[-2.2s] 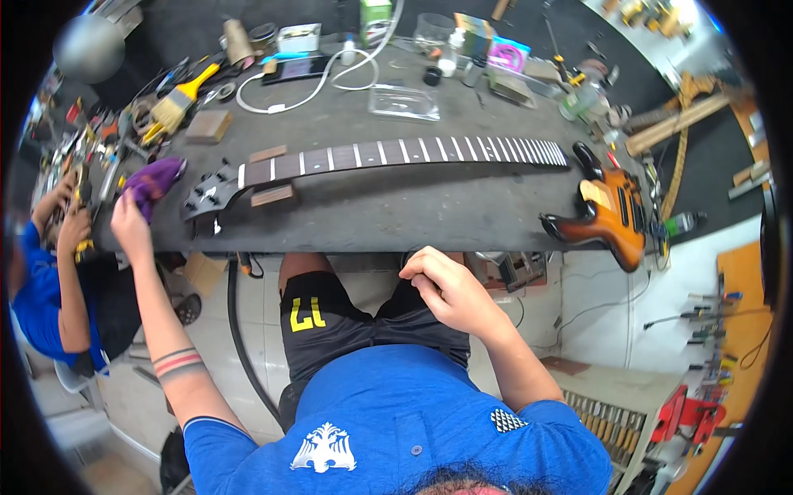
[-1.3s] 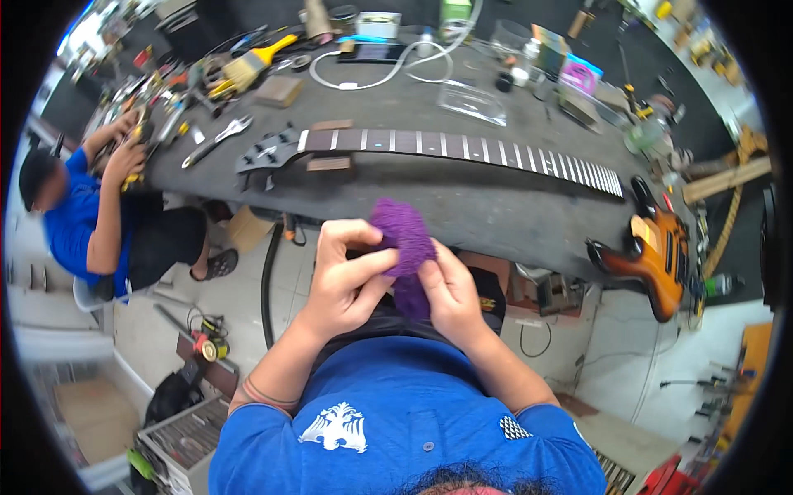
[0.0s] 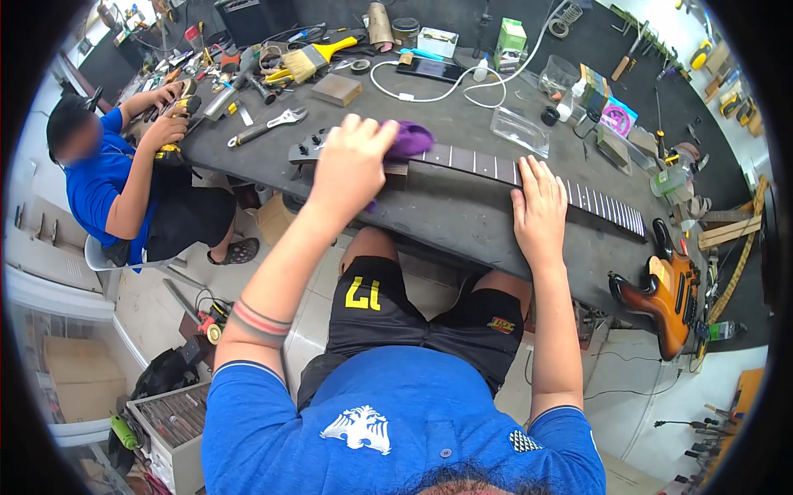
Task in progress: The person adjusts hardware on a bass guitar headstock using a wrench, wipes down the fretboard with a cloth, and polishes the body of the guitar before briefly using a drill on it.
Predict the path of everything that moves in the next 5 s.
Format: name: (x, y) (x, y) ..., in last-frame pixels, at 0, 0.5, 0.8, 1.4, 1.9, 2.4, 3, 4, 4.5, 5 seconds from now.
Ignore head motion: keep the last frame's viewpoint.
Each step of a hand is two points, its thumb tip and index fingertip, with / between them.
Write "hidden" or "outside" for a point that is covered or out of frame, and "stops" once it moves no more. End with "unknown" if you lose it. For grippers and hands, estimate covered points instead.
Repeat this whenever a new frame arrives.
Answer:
purple cloth: (404, 142) (330, 157) (378, 231) (344, 165) (532, 186) (547, 182) (620, 209) (625, 219) (594, 197) (408, 262)
left hand: (382, 152)/(400, 130) (339, 132)/(349, 112) (352, 190)/(368, 175) (340, 133)/(351, 116) (457, 205)/(478, 156) (386, 163)/(406, 138) (380, 161)/(401, 137) (382, 163)/(402, 138) (389, 164)/(408, 141) (399, 250)/(398, 197)
right hand: (514, 190)/(524, 160) (514, 189)/(521, 158) (521, 190)/(526, 160) (510, 190)/(522, 158) (548, 200)/(563, 172) (559, 197)/(564, 182) (613, 219)/(615, 213) (625, 221)/(633, 218) (586, 221)/(599, 203) (439, 252)/(443, 221)

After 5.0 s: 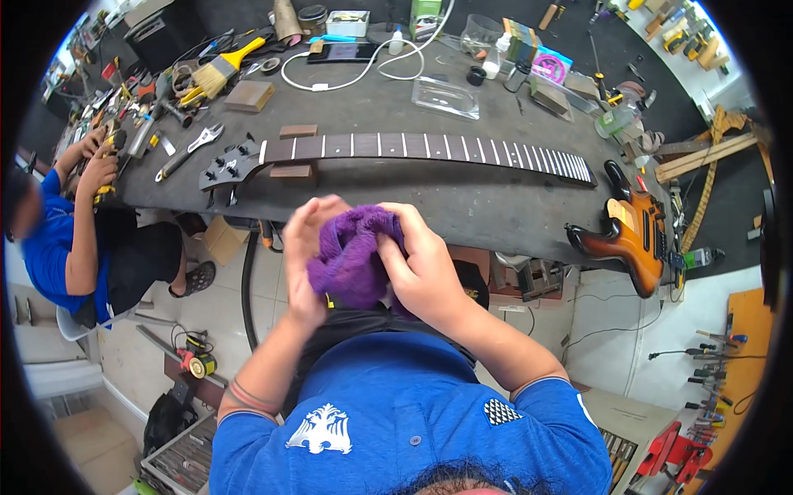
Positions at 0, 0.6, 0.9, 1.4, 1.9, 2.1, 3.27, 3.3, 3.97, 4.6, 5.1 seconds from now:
purple cloth: (354, 256) (354, 182) (259, 57) (252, 88) stops
sunburst bass guitar body with black back: (629, 231) (629, 231) (629, 231) (629, 231) (629, 231) (629, 231) (618, 240) (619, 239) (651, 308) (542, 414) (508, 383)
left hand: (332, 256)/(321, 199) (305, 186)/(317, 164) (254, 80)/(231, 54) (388, 226)/(372, 227) (361, 204)/(364, 197) (360, 202)/(361, 198) (353, 203)/(354, 202) (352, 204)/(353, 202) (351, 200)/(353, 198) (357, 219)/(364, 214) (214, 192)/(216, 184)
right hand: (375, 246)/(373, 213) outside outside (504, 386)/(504, 377) (543, 251)/(536, 233) (627, 194)/(627, 181) (595, 174)/(607, 167) (596, 175)/(607, 168) (614, 187)/(621, 209) (520, 286)/(482, 319) (480, 292)/(450, 284)

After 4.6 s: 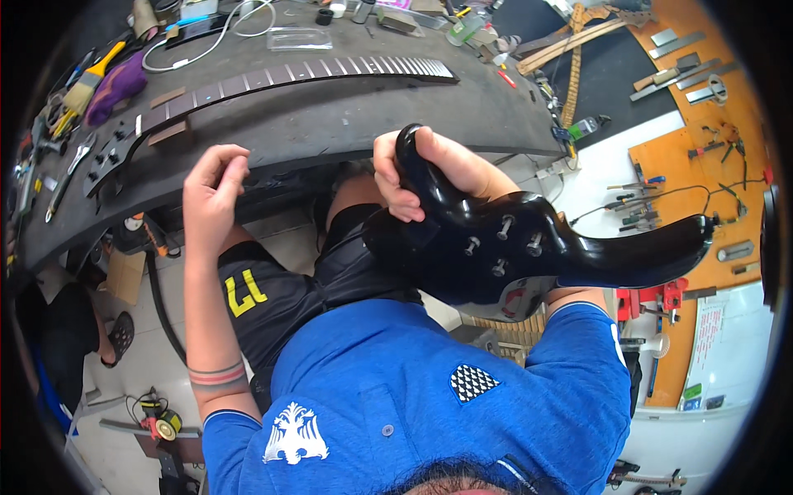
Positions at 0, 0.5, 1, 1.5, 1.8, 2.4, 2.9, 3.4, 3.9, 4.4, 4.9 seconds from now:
purple cloth: (119, 87) (119, 87) (113, 88) (275, 171) (432, 193) (355, 187) (386, 209) (408, 236) (384, 252) (421, 266) (388, 298)
sunburst bass guitar body with black back: (502, 254) (450, 248) (444, 213) (451, 197) (477, 197) (470, 206) (477, 213) (477, 213) (479, 222) (473, 218) (468, 218)
left hand: (241, 160)/(246, 156) (100, 191)/(101, 181) (79, 91)/(74, 93) (246, 91)/(235, 85) (434, 195)/(458, 167) (344, 139)/(359, 122) (382, 165)/(395, 161) (403, 222)/(409, 200) (385, 218)/(394, 197) (425, 255)/(435, 230) (383, 272)/(400, 256)
right hand: (418, 129)/(396, 184) (383, 156)/(351, 176) (349, 128)/(337, 132) (345, 111)/(334, 109) (343, 116)/(330, 114) (342, 117)/(330, 115) (352, 123)/(341, 121) (358, 121)/(345, 119) (357, 125)/(344, 124) (343, 129)/(331, 128) (340, 127)/(325, 124)

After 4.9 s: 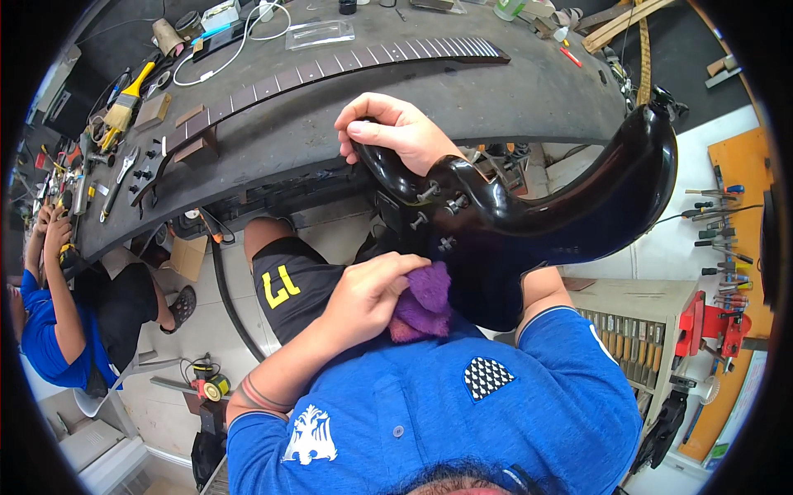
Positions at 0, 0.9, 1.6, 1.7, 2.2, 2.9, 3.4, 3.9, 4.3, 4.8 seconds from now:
purple cloth: (423, 301) (135, 113) stops
bass guitar neck: (316, 71) (316, 71) (316, 71) (285, 85) (279, 54) (291, 27) (301, 75) (306, 86) stops
sunburst bass guitar body with black back: (496, 233) (480, 288) (454, 303) (452, 299) (447, 305) (456, 321) (452, 309) (442, 304) (426, 294) (416, 302)
left hand: (400, 281)/(420, 266) (314, 158)/(327, 116) (352, 201)/(377, 190) (358, 206)/(382, 194) (362, 231)/(389, 213) (383, 258)/(407, 229) (382, 247)/(404, 220) (365, 240)/(389, 215) (362, 223)/(375, 202) (97, 175)/(88, 154)
right hand: (349, 128)/(336, 125) (362, 184)/(341, 183) (425, 73)/(416, 33) (420, 69)/(421, 41) (459, 68)/(468, 42) (454, 75)/(473, 49) (440, 88)/(452, 58) (436, 94)/(446, 66) (421, 85)/(419, 45) (299, 248)/(305, 241)

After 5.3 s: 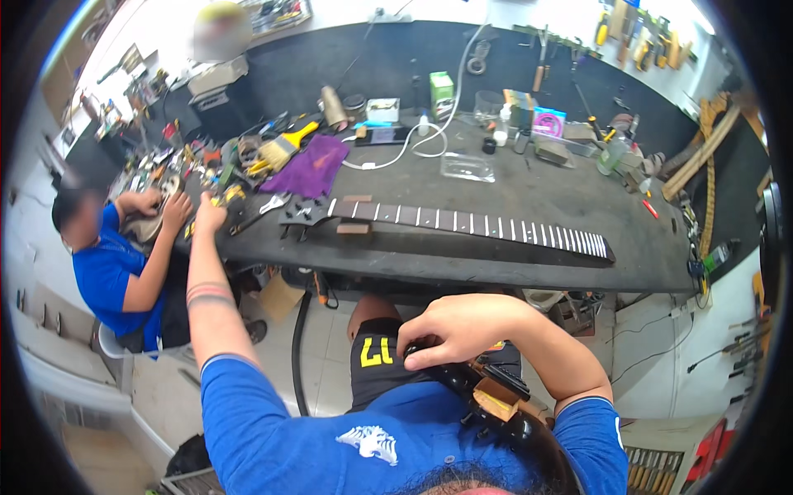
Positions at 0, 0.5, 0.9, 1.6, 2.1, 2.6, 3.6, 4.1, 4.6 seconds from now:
sunburst bass guitar body with black back: (502, 408) (496, 419) (499, 428) stops
yellow and black cordless drill: (216, 208) (198, 203) (387, 217) (518, 260) (462, 256) (471, 255) (504, 281) (510, 287) (520, 302)
small metal driver bit: hidden hidden hidden hidden hidden (562, 148) (573, 209) hidden hidden
left hand: (231, 204)/(221, 188) (200, 188)/(202, 175) (418, 224)/(409, 182) (534, 268)/(520, 229) (489, 254)/(486, 238) (497, 258)/(495, 242) (526, 294)/(531, 279) (529, 294)/(515, 253) (534, 299)/(520, 260)
right hand: (412, 360)/(411, 348) (416, 364)/(408, 349) (536, 175)/(496, 166) (581, 158)/(562, 173) (548, 167)/(560, 160) (551, 155)/(557, 149) (588, 187)/(571, 201) (595, 195)/(570, 210) (599, 198)/(572, 216)

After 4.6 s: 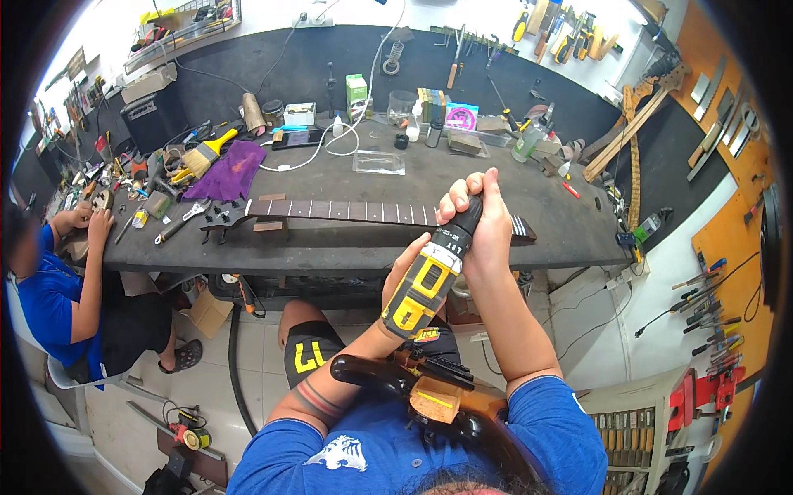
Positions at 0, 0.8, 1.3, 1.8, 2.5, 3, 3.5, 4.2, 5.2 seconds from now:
sunburst bass guitar body with black back: (444, 406) (444, 406) (444, 406) (450, 400) (462, 401) (463, 419) (472, 389) (477, 371) (467, 301)
yellow and black cordless drill: (431, 278) (439, 277) (416, 252) (295, 229) (195, 149) (201, 161) (210, 178) stops
left hand: (447, 278)/(426, 240) (458, 279)/(438, 233) (438, 255)/(387, 212) (319, 216)/(299, 200) (192, 171)/(194, 129) (195, 180)/(207, 146) (339, 323)/(333, 242) (442, 374)/(441, 338) (436, 292)/(439, 294)
right hand: (500, 170)/(474, 190) (472, 191)/(461, 173) (457, 220)/(454, 189) (413, 362)/(395, 360) (390, 365)/(359, 360) (397, 375)/(369, 368) (439, 353)/(397, 334) (464, 353)/(459, 342) (458, 246)/(443, 272)

